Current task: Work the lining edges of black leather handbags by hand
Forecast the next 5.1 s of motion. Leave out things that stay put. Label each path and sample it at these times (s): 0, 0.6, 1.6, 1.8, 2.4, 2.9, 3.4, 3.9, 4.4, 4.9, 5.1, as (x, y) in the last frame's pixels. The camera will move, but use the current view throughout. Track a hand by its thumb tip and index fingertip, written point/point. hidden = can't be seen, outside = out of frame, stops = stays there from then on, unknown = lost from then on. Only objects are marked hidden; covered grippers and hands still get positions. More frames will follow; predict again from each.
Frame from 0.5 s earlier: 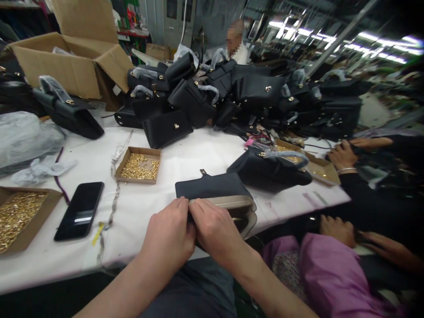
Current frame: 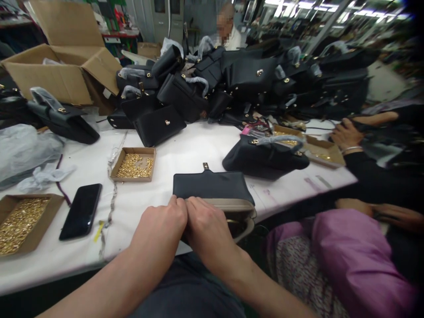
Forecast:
black leather handbag with beige lining: (213, 201) (217, 203) (217, 216) (219, 222) (217, 218) (213, 220) (213, 222) (215, 226) (214, 222) (210, 230) (211, 230)
left hand: (167, 215)/(179, 213) (168, 218)/(175, 211) (164, 232)/(176, 220) (164, 234)/(174, 221) (163, 239)/(174, 226) (159, 241)/(169, 232) (155, 251)/(168, 238) (156, 241)/(164, 233) stops
right hand: (187, 215)/(184, 220) (189, 221)/(182, 226) (178, 232)/(170, 229) (175, 237)/(171, 239) (182, 227)/(178, 230) (175, 228)/(173, 230) (171, 227)/(169, 228) (176, 244)/(169, 243) (178, 228)/(168, 234) (177, 226)/(175, 234) (176, 228)/(174, 232)

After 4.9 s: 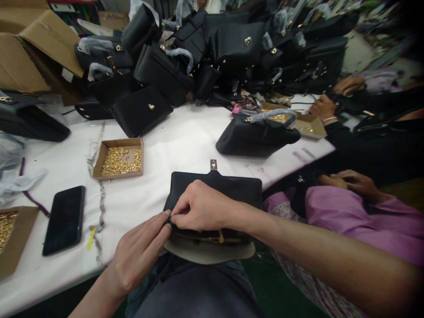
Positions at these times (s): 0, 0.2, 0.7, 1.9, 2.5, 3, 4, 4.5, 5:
black leather handbag with beige lining: (215, 216) (215, 215) (216, 214) (212, 213) (220, 214) (221, 218) (221, 204) (216, 209) (215, 208)
left hand: (159, 240)/(171, 228) (157, 239)/(169, 227) (158, 238)/(171, 223) (156, 237)/(168, 223) (156, 222)/(164, 212) (162, 224)/(172, 212) (174, 213)/(182, 199) (165, 204)/(165, 193) (174, 208)/(206, 199)
right hand: (179, 218)/(178, 227) (179, 220)/(176, 225) (177, 214)/(185, 223) (173, 205)/(179, 206) (178, 212)/(180, 215) (184, 219)/(184, 220) (188, 203)/(191, 207) (193, 205)/(196, 211) (206, 229)/(206, 234)

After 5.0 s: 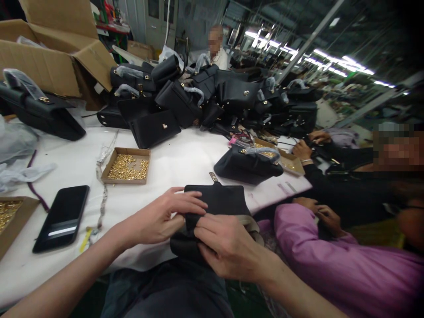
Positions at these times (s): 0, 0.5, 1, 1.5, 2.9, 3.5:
black leather handbag with beige lining: (213, 221) (210, 229) (205, 234) (202, 202) (209, 209) (211, 217)
left hand: (179, 216)/(207, 211) (192, 254)/(204, 234) (182, 236)/(185, 217) (186, 197)/(177, 180) (162, 216)/(162, 214) (171, 238)/(168, 226)
right hand: (202, 240)/(202, 244) (211, 242)/(208, 245) (190, 222)/(199, 235) (173, 208)/(175, 205) (172, 219)/(167, 211) (170, 224)/(164, 217)

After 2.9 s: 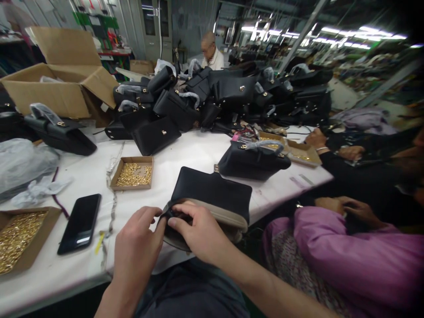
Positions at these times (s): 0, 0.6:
black leather handbag with beige lining: (207, 208) (209, 216)
left hand: (162, 217)/(162, 215) (170, 237)/(169, 226)

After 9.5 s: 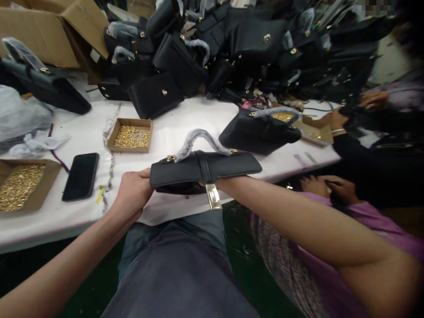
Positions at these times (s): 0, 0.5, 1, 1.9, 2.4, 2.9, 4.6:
black leather handbag with beige lining: (204, 172) (199, 167) (202, 167) (204, 168) (205, 166) (206, 169) (231, 175)
left hand: (167, 178)/(160, 184) (168, 172)/(162, 170) (170, 171)/(169, 169) (176, 172)/(171, 175) (175, 172)/(173, 172) (178, 173)/(175, 171) (188, 169)/(191, 170)

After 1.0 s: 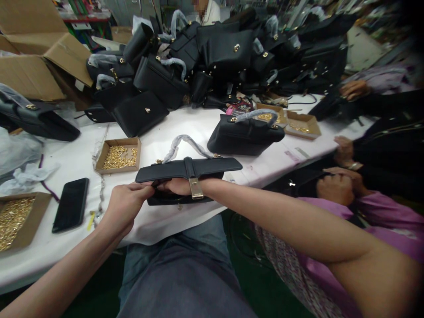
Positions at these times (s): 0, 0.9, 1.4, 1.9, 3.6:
black leather handbag with beige lining: (188, 178) (189, 180) (191, 178) (192, 180) (215, 185)
left hand: (154, 189)/(154, 186) (159, 190)/(155, 193) (160, 189)/(158, 188) (162, 190)/(160, 187) (170, 185)/(175, 185)
right hand: (158, 187)/(150, 187) (160, 188)/(158, 190) (161, 189)/(157, 190) (162, 192)/(158, 191) (176, 186)/(170, 181)

